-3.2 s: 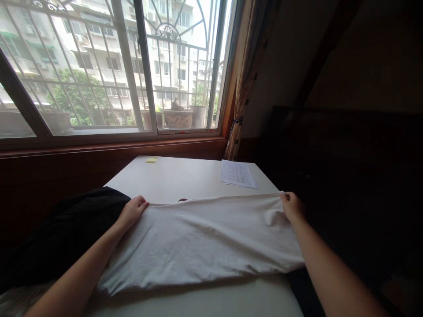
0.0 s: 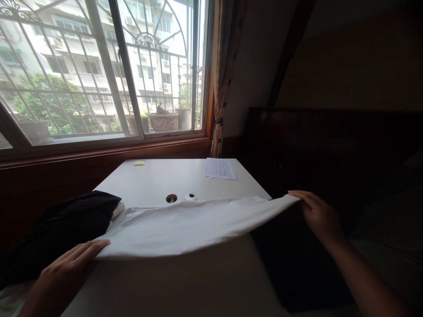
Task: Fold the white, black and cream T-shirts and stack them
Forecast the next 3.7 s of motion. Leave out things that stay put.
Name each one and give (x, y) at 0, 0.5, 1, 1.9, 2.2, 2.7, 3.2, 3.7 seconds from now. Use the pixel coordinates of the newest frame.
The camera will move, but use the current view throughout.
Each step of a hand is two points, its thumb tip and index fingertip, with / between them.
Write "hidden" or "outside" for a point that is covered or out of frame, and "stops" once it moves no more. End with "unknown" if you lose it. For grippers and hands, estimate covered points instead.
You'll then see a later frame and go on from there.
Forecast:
white T-shirt: (195, 226) (204, 267) (206, 262) (207, 245) (206, 245) (203, 245) (205, 250) (203, 248)
right hand: (301, 200)/(289, 194) (367, 211)/(348, 195) (288, 197)/(286, 198) (186, 297)/(187, 290) (196, 271)/(191, 275) (195, 271)/(190, 278) outside/(186, 298) (194, 277)/(191, 284)

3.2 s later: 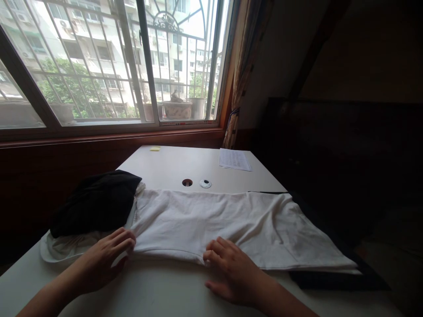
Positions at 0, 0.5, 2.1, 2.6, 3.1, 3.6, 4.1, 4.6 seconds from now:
white T-shirt: (223, 227) (223, 224) (214, 237) (215, 238) (215, 241) (213, 240) stops
right hand: (211, 281)/(206, 263) (215, 247)/(212, 251) (256, 277)/(247, 273) (332, 267)/(330, 265) (351, 276)/(349, 277) (294, 204)/(293, 205) (288, 194)/(288, 196) (283, 194)/(287, 193)

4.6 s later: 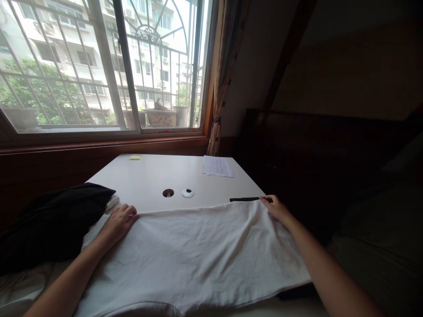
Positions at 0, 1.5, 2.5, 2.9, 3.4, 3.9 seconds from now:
left hand: (139, 215)/(136, 217) (137, 224)/(139, 210) (142, 232)/(143, 216) unknown
right hand: (262, 199)/(265, 198) (282, 224)/(282, 213) (230, 235)/(232, 219) (237, 221)/(240, 209) (251, 207)/(252, 199) (261, 207)/(257, 202)

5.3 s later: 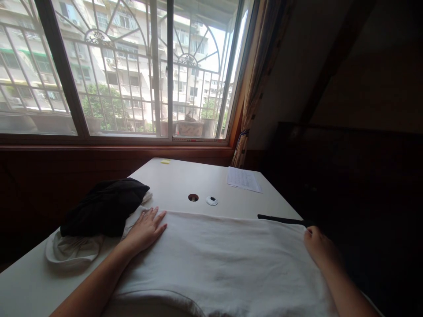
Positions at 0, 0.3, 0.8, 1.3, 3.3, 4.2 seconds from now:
white T-shirt: (218, 264) (219, 264) (219, 265) (219, 266) (225, 267) (224, 275)
right hand: (307, 230)/(306, 232) (308, 230)/(306, 231) (308, 231)/(307, 229) (306, 231)/(306, 229) (325, 259)/(323, 258) (318, 239)/(322, 253)

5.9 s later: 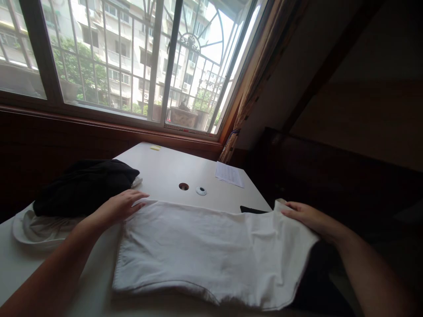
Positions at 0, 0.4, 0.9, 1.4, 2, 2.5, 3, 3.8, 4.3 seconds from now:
white T-shirt: (211, 251) (182, 251) (186, 249) (190, 249) (194, 246) (192, 245) (193, 247) (184, 253) (176, 256)
left hand: (146, 203)/(149, 197) (146, 208)/(150, 202) (156, 213)/(162, 210) (161, 221)/(168, 222) (161, 222)/(168, 221) (171, 216)/(177, 207) (172, 212)/(170, 195) (151, 194)/(151, 177) (149, 199)/(156, 191)
right hand: (280, 210)/(278, 209) (193, 231)/(183, 216) (231, 242)/(228, 223) (224, 239)/(220, 233) (178, 283)/(182, 277) (194, 254)/(192, 258) (167, 287)/(166, 291) (126, 288)/(131, 292) (149, 278)/(144, 271)

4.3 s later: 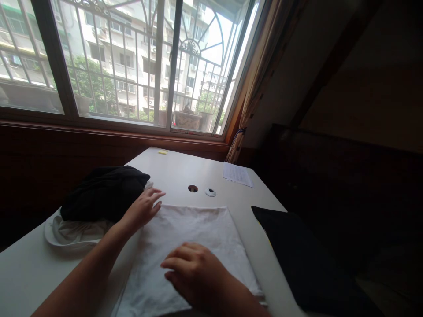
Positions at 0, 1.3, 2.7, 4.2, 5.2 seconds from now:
white T-shirt: (190, 257) (189, 259) (204, 247) (212, 257) (208, 258)
left hand: (161, 202)/(167, 194) (172, 216)/(173, 205) (175, 225)/(183, 213) (185, 230)/(175, 236) (174, 216)/(174, 202)
right hand: (167, 278)/(161, 271) (230, 292)/(223, 255) (240, 246)/(239, 237) (243, 241)/(237, 235) (241, 244)/(236, 236)

